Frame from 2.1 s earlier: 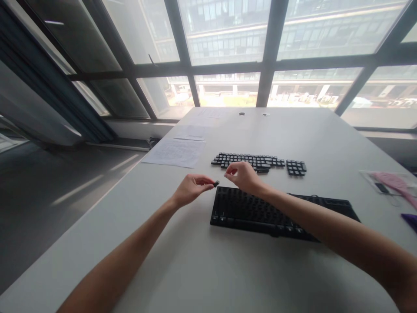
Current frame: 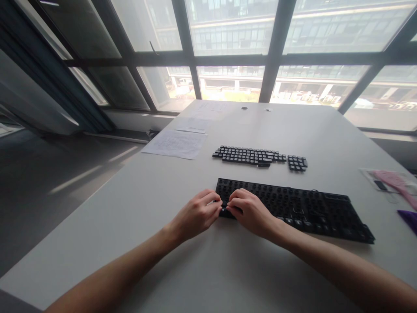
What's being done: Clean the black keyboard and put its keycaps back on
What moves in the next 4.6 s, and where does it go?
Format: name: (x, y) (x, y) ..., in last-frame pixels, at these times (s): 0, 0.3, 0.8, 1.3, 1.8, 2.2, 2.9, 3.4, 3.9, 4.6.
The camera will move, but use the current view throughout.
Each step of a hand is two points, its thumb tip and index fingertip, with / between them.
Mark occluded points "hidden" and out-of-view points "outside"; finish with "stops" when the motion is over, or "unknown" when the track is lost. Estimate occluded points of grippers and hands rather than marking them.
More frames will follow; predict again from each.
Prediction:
left hand: (220, 208)/(222, 212) (221, 209)/(222, 213) (220, 207)/(220, 211) (221, 209)/(226, 208) (214, 204)/(219, 202) (213, 202)/(217, 203) (209, 196)/(215, 200) (213, 171)/(216, 169) (223, 160)/(226, 158) (219, 164)/(221, 164)
right hand: (229, 207)/(230, 214) (229, 210)/(232, 217) (230, 209)/(232, 216) (242, 194)/(238, 199) (240, 207)/(229, 209) (238, 205)/(227, 205) (236, 203)/(228, 204) (241, 172)/(236, 171) (230, 161)/(228, 161) (227, 166)/(227, 169)

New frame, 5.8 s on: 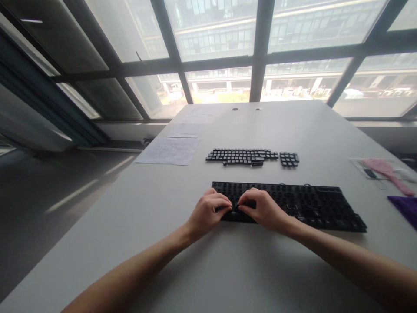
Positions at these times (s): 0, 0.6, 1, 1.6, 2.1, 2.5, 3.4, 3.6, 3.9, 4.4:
small black keycap: (238, 205) (236, 208) (236, 210) (233, 209) stops
small black keycap: hidden hidden hidden (226, 164) (226, 163) (225, 164) (241, 206) (242, 206) stops
small black keycap: hidden hidden hidden hidden (230, 163) (229, 164) (250, 205) (249, 206) (248, 206) (246, 209)
left hand: (231, 207)/(233, 210) (230, 211)/(235, 211) (231, 213)/(233, 215) (226, 197)/(230, 194) (227, 165)/(228, 164) (225, 166)/(227, 165) (241, 205)/(244, 206) (242, 207)/(245, 208) (244, 208)/(247, 211) (244, 212)/(246, 213)
right hand: (241, 208)/(240, 209) (237, 209)/(236, 214) (238, 212)/(238, 216) (243, 200)/(238, 199) (231, 164)/(231, 166) (230, 165)/(231, 168) (255, 207)/(251, 208) (254, 208)/(251, 208) (253, 209)/(249, 210) (250, 212)/(250, 217)

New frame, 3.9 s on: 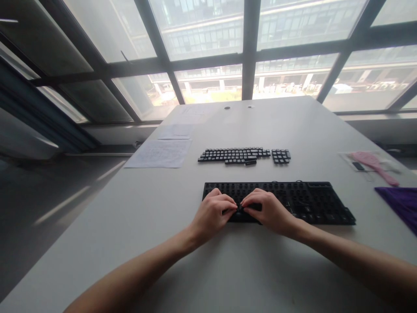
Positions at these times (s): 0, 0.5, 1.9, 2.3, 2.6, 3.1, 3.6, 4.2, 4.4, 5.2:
small black keycap: hidden (227, 163) (227, 164) (227, 165) (234, 176) (247, 205) (248, 207) stops
small black keycap: hidden (231, 163) (232, 162) (231, 164) (239, 170) (254, 203) (253, 206) stops
left hand: (236, 209)/(240, 211) (236, 213)/(239, 214) (226, 165)/(229, 163) (227, 166)/(229, 167) (233, 176)/(235, 176) (247, 205)/(251, 207) (247, 207)/(251, 210) (251, 210)/(251, 214) (251, 209)/(251, 214) unknown
right hand: (245, 209)/(242, 210) (242, 212)/(242, 218) (233, 165)/(233, 165) (231, 165)/(232, 168) (241, 171)/(240, 173) (257, 205)/(256, 208) (258, 208)/(256, 209) (256, 208)/(258, 218) (256, 208)/(259, 219) (257, 209)/(257, 216)

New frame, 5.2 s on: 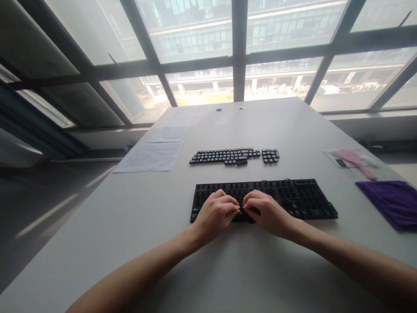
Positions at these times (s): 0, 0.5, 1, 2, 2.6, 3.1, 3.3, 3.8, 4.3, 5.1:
small black keycap: (239, 209) (239, 209) (236, 209) (230, 209) hidden hidden hidden hidden hidden hidden
small black keycap: hidden hidden (227, 163) (226, 167) (250, 201) (252, 206) stops
small black keycap: hidden hidden (231, 163) (232, 168) (258, 202) (257, 205) stops
right hand: (246, 208)/(247, 215) (246, 211)/(248, 218) (243, 185)/(239, 183) (233, 169)/(232, 172) (258, 204)/(257, 205) (259, 207)/(257, 208) (259, 208)/(256, 211) (259, 211)/(259, 216) (259, 211)/(259, 216) (265, 181)/(259, 182)

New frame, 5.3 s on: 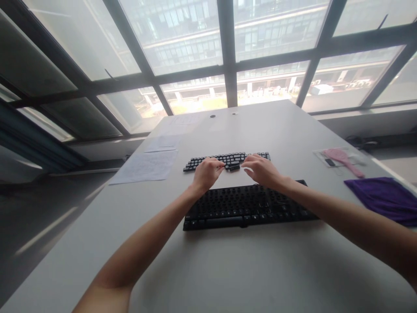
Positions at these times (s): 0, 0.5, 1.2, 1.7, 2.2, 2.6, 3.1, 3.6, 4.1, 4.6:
small black keycap: (227, 168) (227, 168) (234, 176) (255, 209) (257, 212) (256, 211) (256, 210) hidden hidden hidden
long black keycap: (235, 168) (235, 166) (240, 166) (269, 185) (268, 201) (265, 203) (263, 208) (263, 205) (263, 208) (266, 209)
left hand: (223, 168)/(225, 167) (226, 169)/(228, 170) (235, 178)/(236, 178) (253, 210)/(255, 210) (256, 215)/(256, 218) (256, 216)/(254, 220) (254, 213)/(258, 212) (254, 212)/(259, 212) (254, 212)/(259, 211) (261, 220)/(265, 211)
right hand: (246, 170)/(242, 171) (236, 169)/(238, 171) (243, 169)/(241, 170) (270, 188)/(267, 187) (272, 204)/(266, 204) (269, 205)/(264, 206) (268, 208)/(264, 215) (268, 205)/(264, 208) (266, 207)/(263, 213) (273, 215)/(267, 213)

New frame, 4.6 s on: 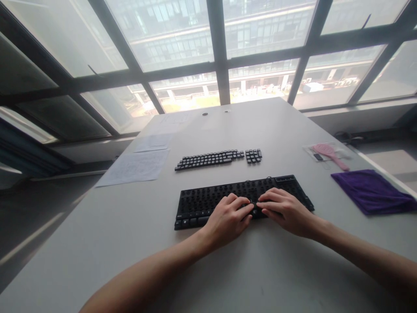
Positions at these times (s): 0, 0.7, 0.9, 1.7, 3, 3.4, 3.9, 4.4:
small black keycap: hidden hidden (250, 160) (249, 159) (294, 199) (294, 199) (297, 202) (296, 203)
small black keycap: hidden hidden (255, 160) (255, 159) (300, 196) (298, 196) (299, 198) (299, 200)
left hand: (251, 216)/(256, 207) (248, 217)/(254, 207) (248, 216)/(254, 210) (249, 163)/(249, 164) (291, 199)/(291, 197) (292, 200)/(292, 201) (296, 204)/(291, 205) (295, 203)/(288, 207)
right hand: (263, 210)/(257, 209) (265, 211)/(262, 211) (265, 211)/(263, 213) (257, 162)/(255, 163) (298, 197)/(298, 199) (297, 197)/(296, 200) (299, 201)/(298, 205) (299, 201)/(304, 208)

